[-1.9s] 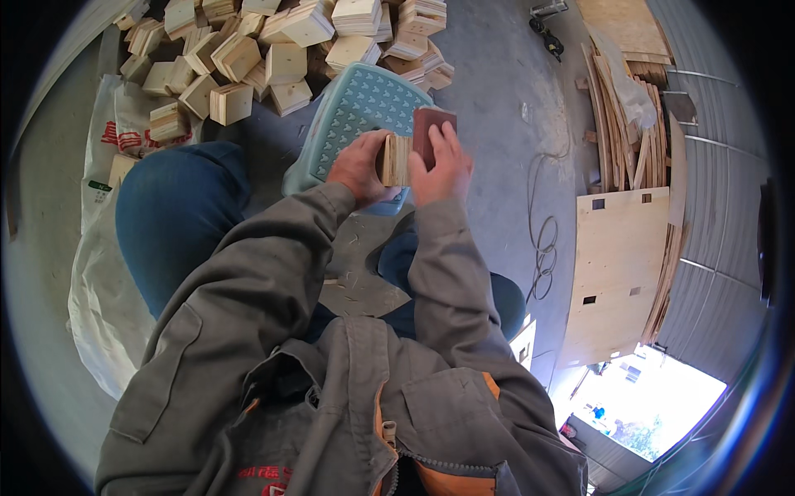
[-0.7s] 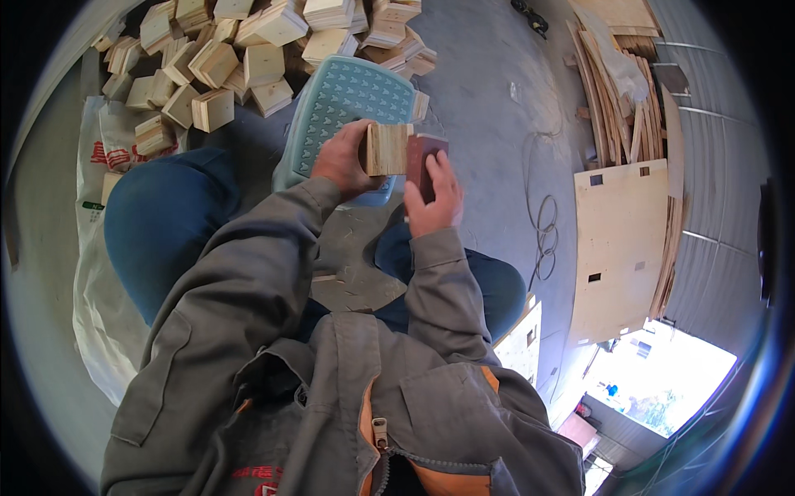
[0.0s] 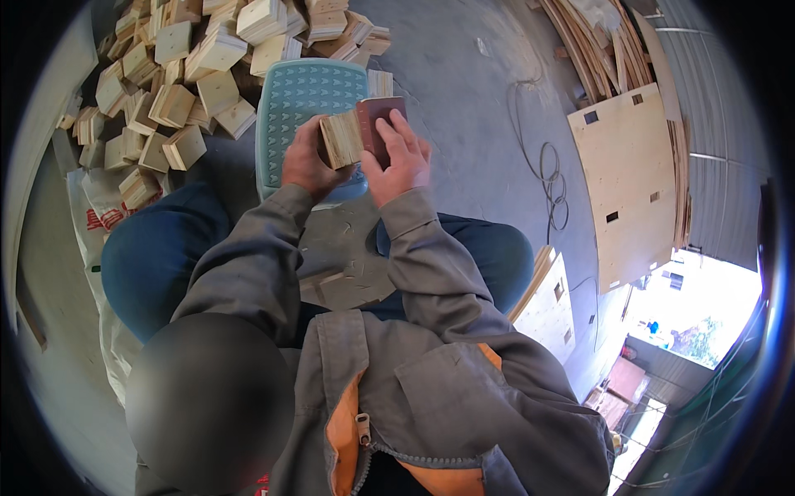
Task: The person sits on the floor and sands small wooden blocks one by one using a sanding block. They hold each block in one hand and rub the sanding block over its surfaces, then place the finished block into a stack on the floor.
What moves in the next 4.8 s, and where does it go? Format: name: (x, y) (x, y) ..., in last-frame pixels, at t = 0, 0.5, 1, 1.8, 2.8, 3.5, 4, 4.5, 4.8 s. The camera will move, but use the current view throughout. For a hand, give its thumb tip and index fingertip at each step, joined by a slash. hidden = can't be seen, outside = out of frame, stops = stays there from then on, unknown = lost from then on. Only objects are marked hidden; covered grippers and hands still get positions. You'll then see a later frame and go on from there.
reddish-brown sanding block: (380, 128) (337, 145) (417, 156) (323, 152) (340, 169) (330, 169) (295, 138) stops
layered wooden block: (343, 139) (342, 122) (338, 135) (272, 136) (358, 174) (475, 142) (489, 341) (411, 336) (412, 325)
left hand: (351, 162)/(326, 118) (336, 149)/(327, 118) (342, 165)/(317, 116) (268, 142)/(269, 132) (359, 210)/(353, 158) (328, 196)/(324, 133) (309, 184)/(312, 151) stops
right hand: (365, 160)/(376, 123) (336, 186)/(337, 149) (401, 175)/(423, 146) (320, 169)/(342, 129) (372, 205)/(382, 163) (487, 189)/(504, 165) (497, 354)/(497, 350) (428, 349)/(423, 340) (427, 329)/(424, 331)

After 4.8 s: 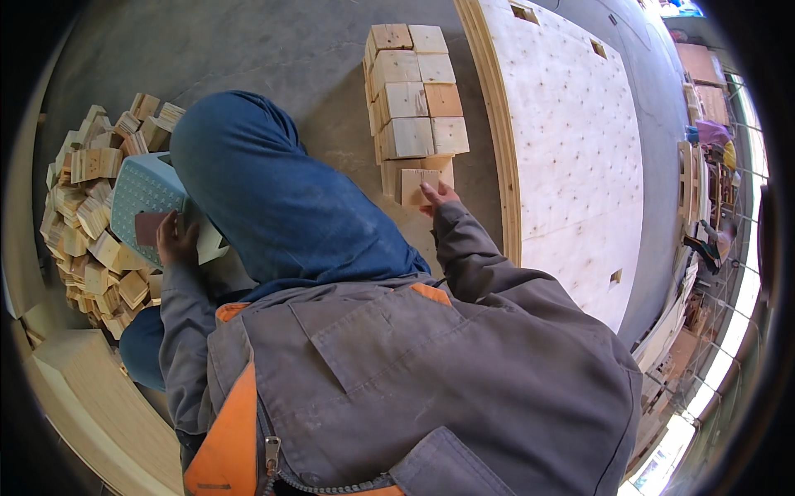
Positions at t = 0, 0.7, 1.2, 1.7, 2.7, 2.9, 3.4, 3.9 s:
layered wooden block: (420, 187) (421, 183) (414, 174) (413, 177) (427, 171) hidden hidden hidden
left hand: (192, 225)/(173, 211) (192, 226)/(175, 212) (191, 225)/(175, 213) (190, 225)/(175, 213) (189, 215)/(170, 205) (192, 216)/(170, 208) (179, 216)/(159, 211) (153, 263)/(146, 274)
right hand: (421, 183)/(435, 182) (399, 192)/(428, 178) (393, 185)/(423, 171) (399, 198)/(439, 171) (413, 203)/(417, 192) (398, 142)/(405, 120) (163, 142)/(150, 102) (171, 224)/(146, 196)

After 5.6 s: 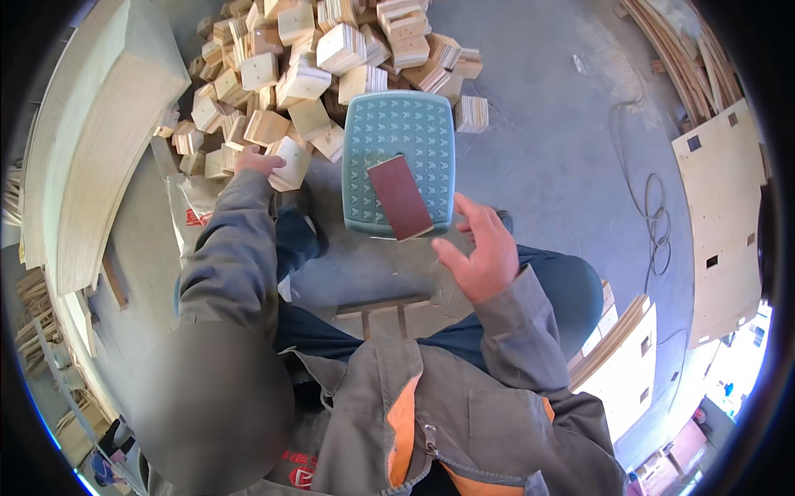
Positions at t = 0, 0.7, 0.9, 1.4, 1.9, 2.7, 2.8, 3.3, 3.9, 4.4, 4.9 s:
reddish-brown sanding block: (400, 197) (399, 193) (399, 190) (396, 184) (462, 174) (415, 165) (411, 156) (437, 200) (419, 158) (447, 191) (449, 177)
layered wooden block: (288, 162) (345, 185) (351, 180) (354, 172) (379, 186) (389, 180) (389, 179) (395, 179) (394, 178) (394, 177) (398, 172)
left hand: (281, 161)/(254, 148) (337, 203)/(307, 152) (346, 194)/(313, 153) (341, 178)/(312, 154) (373, 181)/(363, 149) (383, 212)/(369, 149) (383, 211)/(371, 149) (387, 210)/(375, 150) (387, 209)/(376, 148) (390, 205)/(375, 146) (395, 172)/(369, 157)
right hand: (439, 247)/(459, 196) (396, 232)/(424, 178) (394, 230)/(423, 177) (390, 222)/(419, 171) (457, 197)/(472, 167) (408, 188)/(427, 155) (405, 175)/(425, 143) (432, 218)/(440, 187) (416, 169)/(424, 145) (452, 195)/(452, 175) (453, 183)/(456, 167)

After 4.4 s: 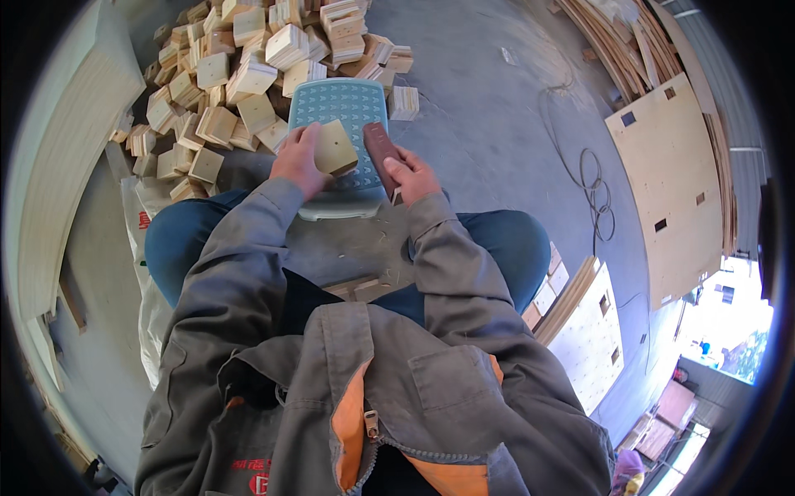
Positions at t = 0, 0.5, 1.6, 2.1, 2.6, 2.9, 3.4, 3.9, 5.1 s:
reddish-brown sanding block: (383, 157) (383, 144) (360, 160) (351, 130) (365, 174) (348, 134) (374, 176) (346, 126) (345, 132)
layered wooden block: (334, 149) (337, 147) (341, 148) (339, 152) (351, 140) (338, 152) (352, 142) (340, 147) (341, 153)
left hand: (332, 176)/(317, 124) (335, 145)/(312, 139) (351, 177)/(324, 126) (354, 172)/(323, 130) (359, 171)/(327, 128) (356, 170)/(327, 129) (358, 173)/(328, 129) (358, 166)/(331, 128) (357, 166)/(332, 129)
right hand: (387, 159)/(387, 146) (387, 147)/(390, 136) (359, 194)/(366, 154) (350, 165)/(347, 128) (364, 208)/(358, 170) (348, 170)/(345, 133) (368, 210)/(367, 172) (347, 160)/(343, 124) (347, 170)/(343, 134)

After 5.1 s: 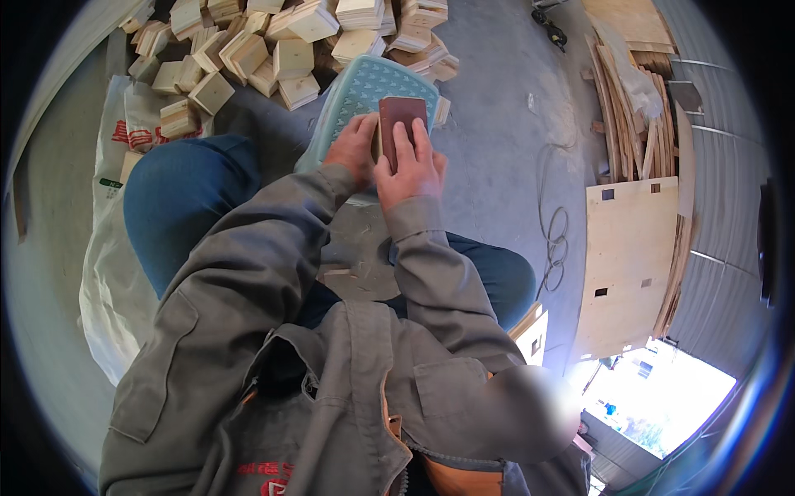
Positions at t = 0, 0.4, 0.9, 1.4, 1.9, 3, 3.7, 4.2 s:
reddish-brown sanding block: (402, 129) (412, 164) (411, 172) (413, 168) (418, 143) (413, 137) (421, 176) (436, 141)
layered wooden block: (378, 143) (391, 137) (395, 136) (396, 134) (389, 144) (385, 146) (401, 141) (399, 147)
right hand: (387, 166)/(400, 131) (395, 195)/(407, 160) (393, 201)/(407, 167) (396, 198)/(410, 164) (399, 175)/(415, 142) (398, 167)/(413, 134) (404, 206)/(419, 171) (416, 169)/(436, 137)

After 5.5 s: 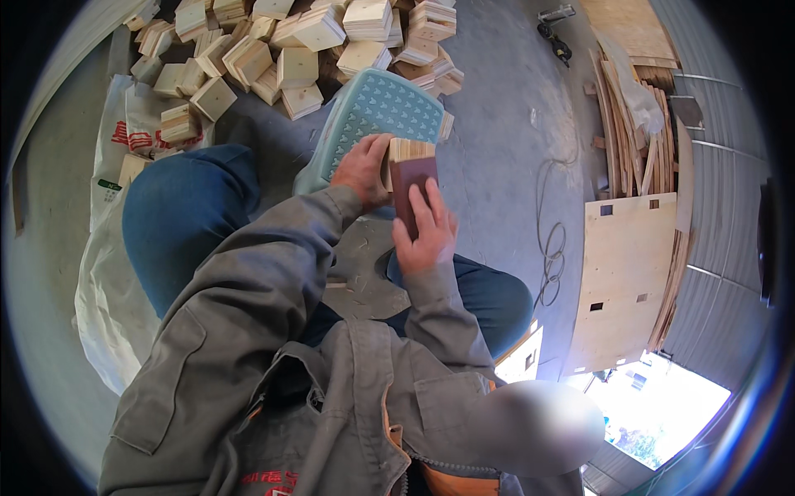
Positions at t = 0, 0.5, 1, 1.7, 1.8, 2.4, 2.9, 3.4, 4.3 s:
reddish-brown sanding block: (415, 191) (425, 147) (436, 183) (442, 211) (445, 210) (468, 149) (536, 215) (523, 200) (431, 195)
layered wooden block: (407, 153) (395, 163) (403, 163) (410, 165) (410, 165) (413, 167) (407, 163) (407, 159) (400, 162)
left hand: (399, 186)/(391, 136) (395, 189)/(391, 135) (395, 189)/(392, 136) (395, 188)/(392, 135) (396, 188)/(393, 136) (397, 192)/(395, 136) (392, 195)/(394, 129) (377, 196)/(405, 147) (395, 192)/(387, 124)
right hand: (400, 223)/(413, 187) (408, 178)/(426, 144) (417, 211)/(438, 176) (436, 227)/(451, 201) (433, 231)/(454, 201) (455, 168)/(483, 145) (547, 224)/(542, 213) (531, 214)/(528, 195) (413, 224)/(448, 190)

